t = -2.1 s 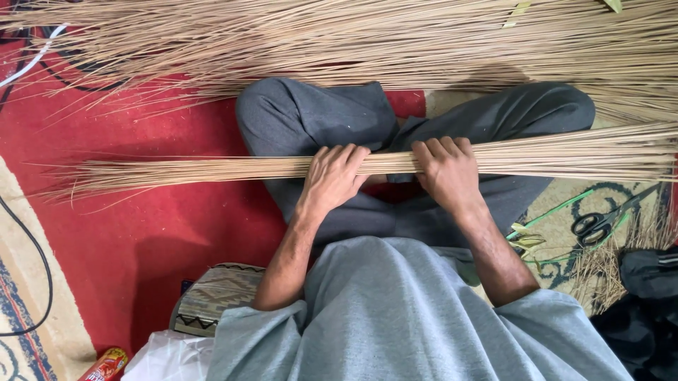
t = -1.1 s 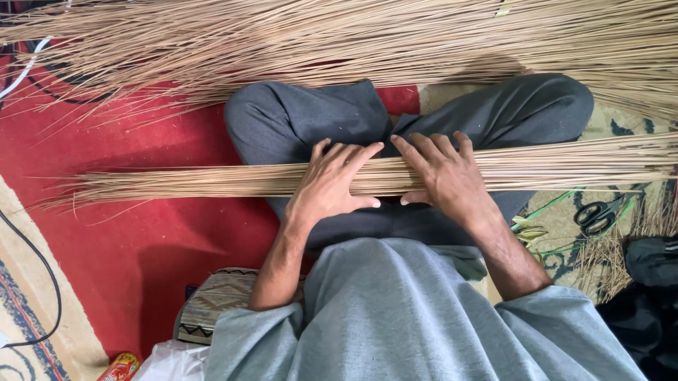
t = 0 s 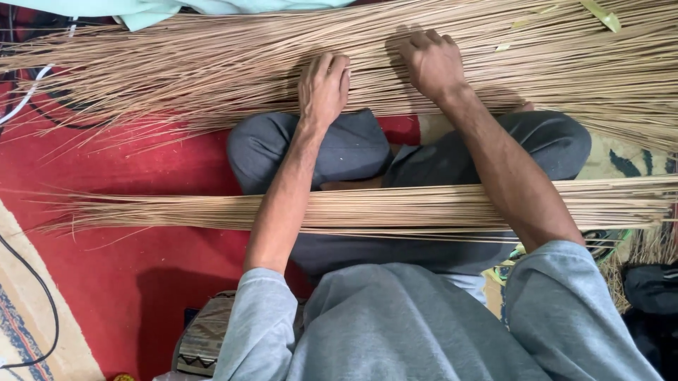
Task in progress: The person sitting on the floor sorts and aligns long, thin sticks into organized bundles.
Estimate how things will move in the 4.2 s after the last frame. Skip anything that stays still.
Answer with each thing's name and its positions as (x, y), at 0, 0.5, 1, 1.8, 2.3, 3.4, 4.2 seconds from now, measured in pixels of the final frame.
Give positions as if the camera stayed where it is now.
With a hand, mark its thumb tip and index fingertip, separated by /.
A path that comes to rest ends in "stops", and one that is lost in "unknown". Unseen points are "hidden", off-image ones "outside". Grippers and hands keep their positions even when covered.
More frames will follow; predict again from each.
long thin stick: hidden hidden hidden (381, 69) (378, 182) (362, 192) (377, 196)
left hand: (343, 69)/(344, 61) (343, 74)/(345, 70) (339, 71)/(342, 69) (298, 105)/(298, 94) (306, 190)/(318, 192) (379, 191)/(384, 184) (364, 195)/(370, 194)
right hand: (409, 54)/(404, 47) (459, 39)/(453, 39) (395, 60)/(387, 42) outside (431, 163)/(431, 155) (399, 192)/(396, 188) (398, 200)/(395, 195)

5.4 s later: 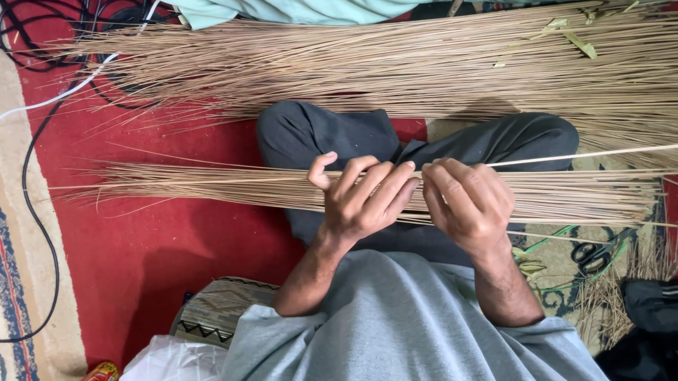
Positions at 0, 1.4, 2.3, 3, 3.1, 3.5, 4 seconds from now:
long thin stick: (392, 174) (297, 180) (293, 178) (371, 173) (376, 174) (387, 164) (386, 164)
left hand: (421, 173)/(417, 163) (404, 172)/(399, 170) (377, 173)/(367, 168) (396, 170)/(390, 170) (405, 170)/(398, 169) (370, 164)/(366, 159) (366, 163)/(362, 158)
right hand: (432, 169)/(428, 172) (439, 174)/(434, 174) (478, 164)/(468, 164) (451, 167)/(448, 169) (442, 169)/(436, 170) (489, 158)/(480, 158) (483, 161)/(474, 163)

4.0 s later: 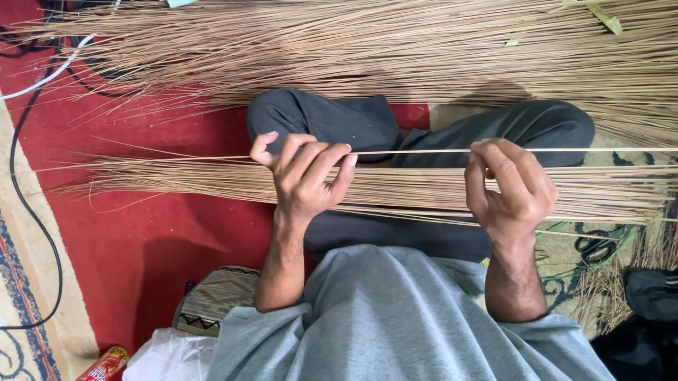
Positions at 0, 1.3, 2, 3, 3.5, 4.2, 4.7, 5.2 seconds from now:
small bundle of thin sticks: (392, 188) (392, 188) (405, 184) (396, 193) (385, 201) (385, 193) (393, 180) (388, 187)
long thin stick: (381, 152) (417, 164) hidden hidden hidden hidden hidden hidden
left hand: (358, 153)/(354, 148) (378, 169)/(373, 156) (400, 222)/(405, 163) (384, 194)/(384, 182) (374, 197)/(373, 189) (367, 197)/(365, 183) (361, 183)/(362, 170) (378, 210)/(379, 157)
right hand: (484, 146)/(475, 148) (433, 171)/(429, 168) (407, 189)/(403, 181) (408, 182)/(412, 180) (400, 187)/(401, 186) (410, 182)/(408, 180) (430, 190)/(420, 164) (405, 205)/(390, 155)

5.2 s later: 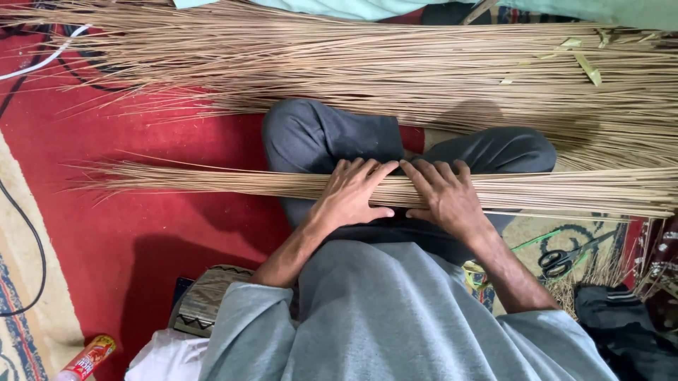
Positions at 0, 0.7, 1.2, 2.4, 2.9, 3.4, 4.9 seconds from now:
small bundle of thin sticks: (403, 192) (414, 181) stops
long thin stick: hidden hidden hidden (423, 102) (430, 134) (421, 166) (421, 168)
left hand: (389, 214)/(395, 162) (375, 76)/(381, 62) (372, 74)/(378, 65) (369, 117)/(386, 102) (353, 153)/(372, 142) (355, 167)/(383, 162) (385, 173)/(394, 162)
right hand: (413, 212)/(404, 161) (435, 82)/(438, 68) (450, 67)/(447, 59) (513, 65)/(511, 54) (548, 70)/(536, 84) (445, 159)/(434, 155) (443, 161)/(433, 167)

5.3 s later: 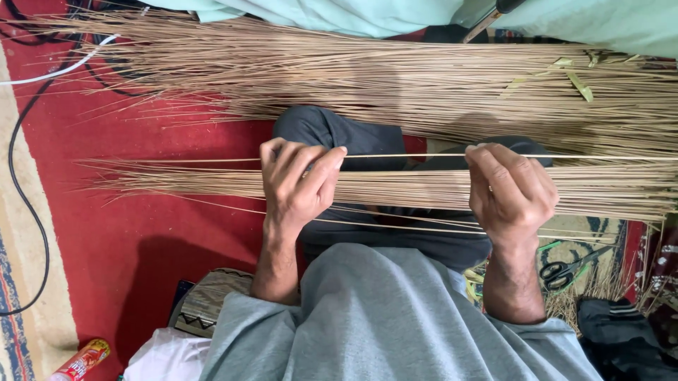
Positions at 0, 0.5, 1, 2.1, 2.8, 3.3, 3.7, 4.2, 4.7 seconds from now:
long thin stick: (408, 155) (403, 166) (396, 167) (361, 170) (368, 168) (362, 168) (371, 173) (379, 171) (400, 156)
left hand: (336, 155)/(345, 149) (363, 164)/(371, 161) (380, 164)/(388, 165) (402, 174)/(405, 166) (396, 169)/(404, 167) (388, 166)/(393, 160) (403, 175)/(409, 171) (364, 170)/(371, 169) (343, 154)/(346, 154)
right hand: (472, 148)/(471, 151) (475, 162)/(470, 167) (444, 168)/(439, 171) (432, 173)/(428, 174) (430, 168)/(427, 169) (441, 166)/(438, 165) (422, 176)/(414, 177) (451, 165)/(448, 163) (489, 156)/(484, 155)

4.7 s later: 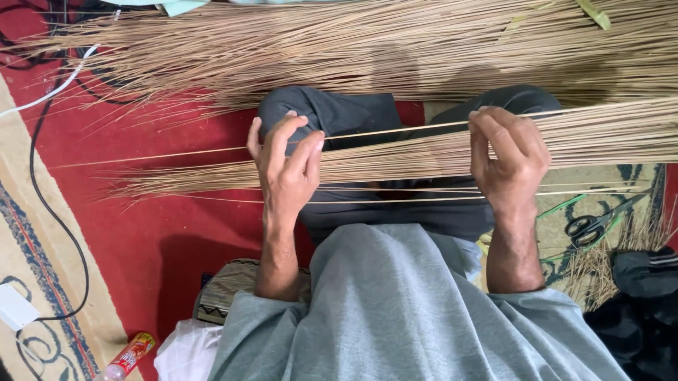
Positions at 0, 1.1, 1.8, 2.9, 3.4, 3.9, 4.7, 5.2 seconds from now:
long thin stick: (381, 131) (395, 138) (412, 151) hidden hidden hidden hidden hidden
long thin stick: hidden hidden hidden hidden hidden (381, 52) (399, 170) (388, 171)
left hand: (319, 138)/(323, 137) (325, 149)/(331, 144) (344, 160)/(345, 156) (336, 69)/(336, 61) (335, 58)/(336, 46) (314, 112)/(318, 104) (315, 181)/(334, 176) (347, 187)/(352, 181)
right hand: (480, 117)/(474, 117) (456, 128)/(452, 126) (436, 148)/(437, 150) (414, 48)/(415, 49) (465, 12)/(449, 10) unknown

